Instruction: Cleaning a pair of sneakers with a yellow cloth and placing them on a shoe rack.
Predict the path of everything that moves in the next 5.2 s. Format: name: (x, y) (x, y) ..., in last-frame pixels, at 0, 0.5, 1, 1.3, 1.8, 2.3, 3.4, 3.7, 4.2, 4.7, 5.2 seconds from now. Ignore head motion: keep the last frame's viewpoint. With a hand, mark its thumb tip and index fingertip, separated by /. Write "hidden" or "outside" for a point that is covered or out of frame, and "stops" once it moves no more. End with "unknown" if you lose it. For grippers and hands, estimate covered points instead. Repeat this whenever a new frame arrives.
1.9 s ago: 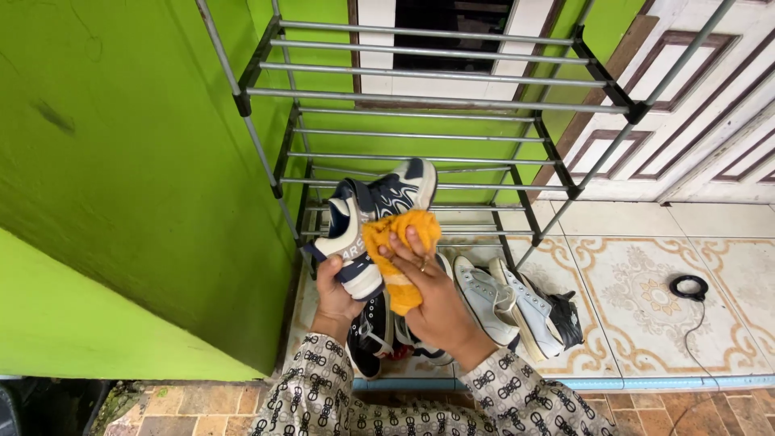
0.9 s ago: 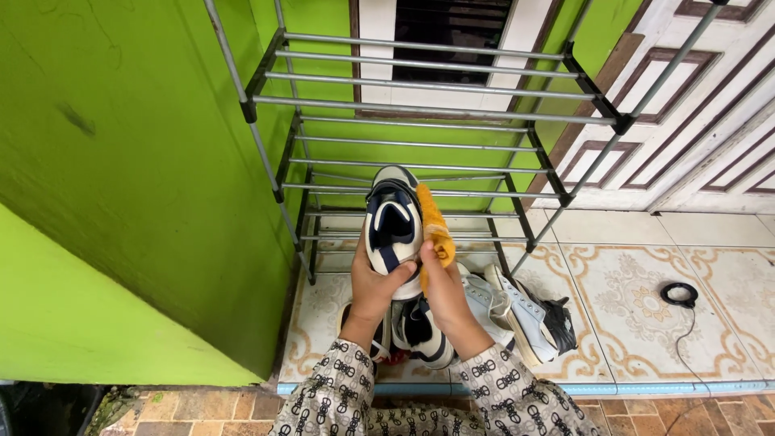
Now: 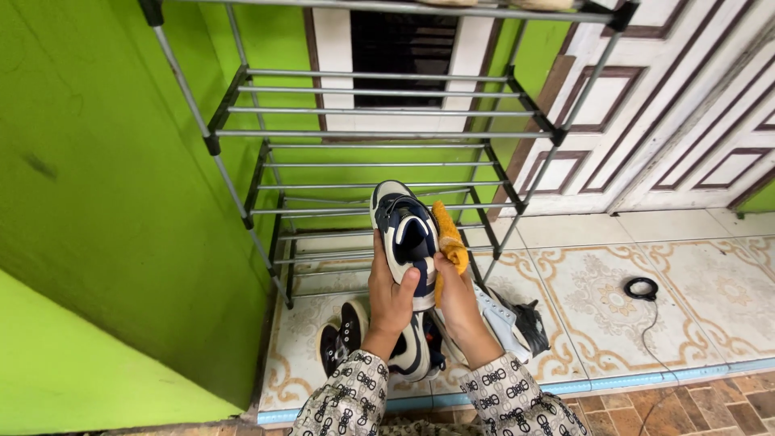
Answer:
navy and white sneaker: (406, 237) (506, 192) (553, 164) (572, 133) (597, 88) (552, 64) (537, 65) (536, 69) (548, 102) stops
yellow cloth: (449, 240) (510, 208) (546, 187) (551, 156) (559, 121) (543, 84) (538, 104) (542, 114) (526, 168) (466, 248) (436, 285)
left hand: (415, 268)/(378, 225) (485, 237)/(430, 191) (537, 218)/(455, 172) (536, 183)/(465, 142) (535, 175)/(475, 106) (527, 132)/(472, 73) (518, 120)/(468, 82) (508, 104)/(481, 95) (441, 138)/(442, 143) (390, 227)/(396, 229) (367, 308)/(359, 283)
right hand: (443, 257)/(432, 251) (503, 227)/(491, 217) (541, 203)/(522, 196) (548, 175)/(532, 170) (530, 135)/(549, 97) (533, 94)/(521, 77) (527, 118)/(525, 98) (534, 121)/(532, 102) (529, 175)/(529, 157) (469, 254)/(468, 239) (435, 292)/(434, 285)

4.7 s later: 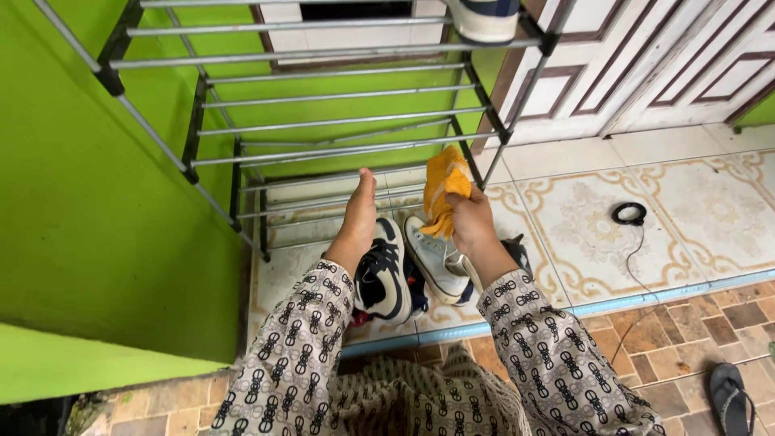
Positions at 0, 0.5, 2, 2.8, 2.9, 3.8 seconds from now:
navy and white sneaker: (383, 272) (383, 272) (356, 231) hidden hidden hidden
yellow cloth: (446, 188) (419, 228) (394, 243) (411, 200) (405, 193) (383, 191)
left hand: (361, 172)/(372, 174) (350, 257)/(341, 233) (365, 295)/(354, 254) (321, 268)/(348, 244) (315, 262)/(340, 250) (285, 273)/(324, 260)
right hand: (448, 194)/(447, 178) (418, 236)/(417, 229) (388, 263)/(398, 241) (395, 220)/(393, 202) (390, 214)/(392, 196) (382, 220)/(383, 180)

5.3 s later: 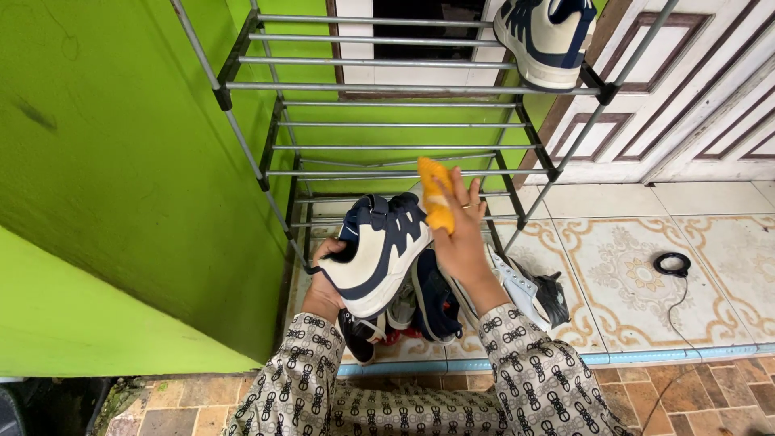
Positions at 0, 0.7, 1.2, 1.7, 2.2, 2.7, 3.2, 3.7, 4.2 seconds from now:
navy and white sneaker: (380, 247) (372, 221) (384, 245) (368, 238) (357, 230) (372, 244) (362, 219) (373, 239) (359, 233)
yellow cloth: (436, 194) (376, 255) (449, 195) (403, 222) (409, 239) (431, 199) (368, 253) (445, 194) (385, 232)
left hand: (342, 240)/(376, 234) (332, 233)/(367, 229) (347, 242)/(377, 238) (338, 237)/(370, 227) (317, 233)/(347, 225) (339, 238)/(374, 231) (326, 232)/(366, 222) (337, 237)/(370, 232) (330, 234)/(367, 224)
right hand: (439, 222)/(435, 180) (381, 286)/(359, 269) (455, 213)/(451, 179) (396, 255)/(387, 214) (428, 234)/(417, 219) (436, 240)/(422, 192) (377, 285)/(358, 254) (445, 227)/(441, 180) (396, 272)/(374, 231)

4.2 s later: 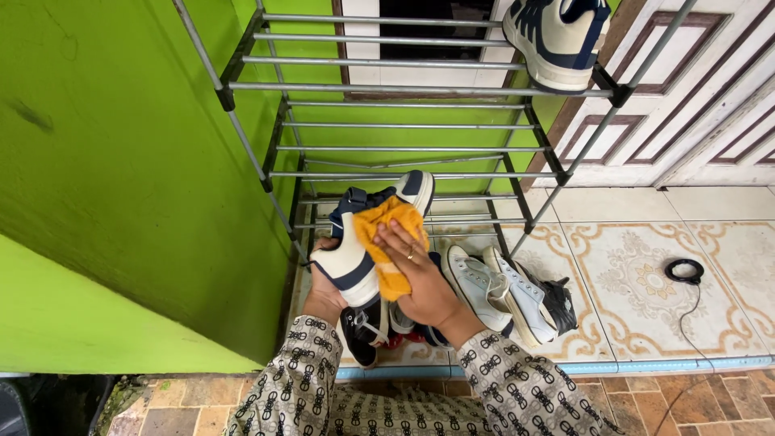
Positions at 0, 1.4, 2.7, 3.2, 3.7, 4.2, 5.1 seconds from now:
navy and white sneaker: (363, 237) (383, 244) (370, 238) (382, 239) (393, 248) (383, 239) (386, 234)
yellow cloth: (389, 237) (458, 187) (456, 203) (502, 184) (440, 202) (422, 222) (414, 215)
left hand: (334, 238)/(371, 228) (344, 242)/(378, 238) (332, 242)/(366, 233) (342, 244)/(374, 236) (363, 243)/(398, 236) (354, 241)/(386, 231) (359, 240)/(383, 233)
right hand: (399, 277)/(377, 235) (454, 213)/(458, 185) (492, 200)/(474, 186) (495, 191)/(502, 178) (426, 219)/(436, 181) (393, 252)/(404, 201) (404, 226)/(421, 190)

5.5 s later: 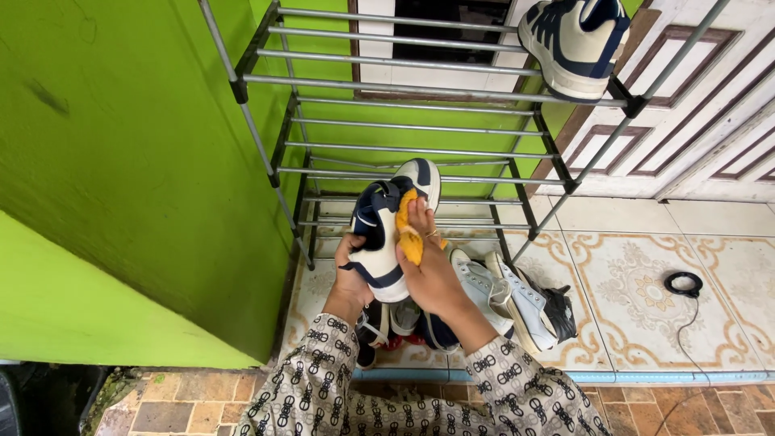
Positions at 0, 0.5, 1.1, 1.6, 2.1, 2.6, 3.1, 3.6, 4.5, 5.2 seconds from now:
navy and white sneaker: (387, 230) (375, 233) (389, 242) (392, 243) (370, 225) (380, 242) (382, 244) (362, 233) (397, 249) (369, 226)
yellow cloth: (409, 228) (430, 249) (435, 209) (425, 205) (386, 239) (462, 196) (409, 222) (412, 248) (430, 198) (394, 237)
left hand: (360, 235)/(386, 227) (348, 235)/(376, 229) (358, 237)/(395, 233) (364, 240)/(397, 234) (340, 234)/(373, 224) (344, 240)/(379, 237) (349, 241)/(383, 234) (326, 238)/(360, 228) (369, 248)/(401, 240) (339, 236)/(369, 224)
right hand: (398, 246)/(408, 205) (455, 216)/(436, 221) (436, 218)/(440, 179) (431, 227)/(430, 188) (405, 277)/(373, 237) (456, 209)/(461, 187) (427, 255)/(405, 213) (421, 257)/(413, 236) (427, 218)/(430, 189) (399, 260)/(398, 236)

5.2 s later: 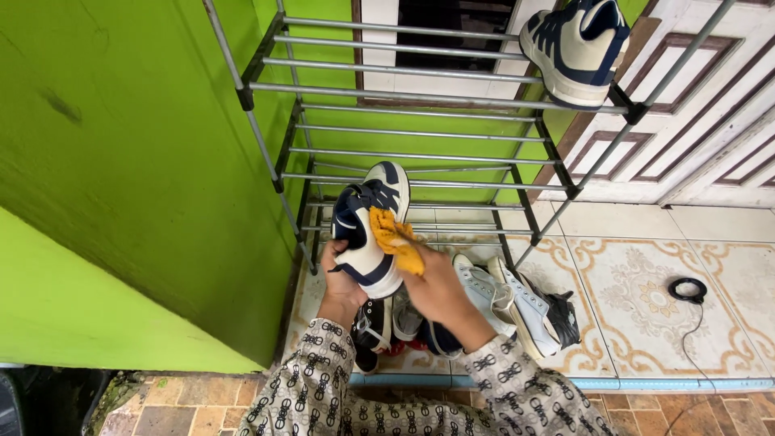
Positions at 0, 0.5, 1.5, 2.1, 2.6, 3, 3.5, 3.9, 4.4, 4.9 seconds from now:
navy and white sneaker: (371, 228) (400, 240) (375, 224) (411, 244) (398, 235) (373, 223) (405, 241) (417, 249) (408, 251) (383, 233)
yellow cloth: (395, 239) (466, 191) (395, 228) (451, 194) (425, 205) (390, 213) (436, 194) (469, 185) (462, 192) (403, 219)
left hand: (341, 238)/(370, 226) (367, 249)/(396, 241) (348, 240)/(374, 232) (385, 252)/(405, 248) (371, 244)/(396, 235) (348, 238)/(373, 225) (377, 248)/(405, 242) (384, 255)/(406, 254) (374, 255)/(402, 251) (351, 242)/(381, 227)
right hand: (400, 262)/(399, 238) (476, 190)/(479, 172) (385, 255)/(393, 215) (454, 200)/(462, 172) (433, 219)/(431, 195) (390, 249)/(396, 211) (432, 210)/(446, 175) (462, 190)/(479, 165) (455, 199)/(465, 175) (412, 242)/(399, 214)

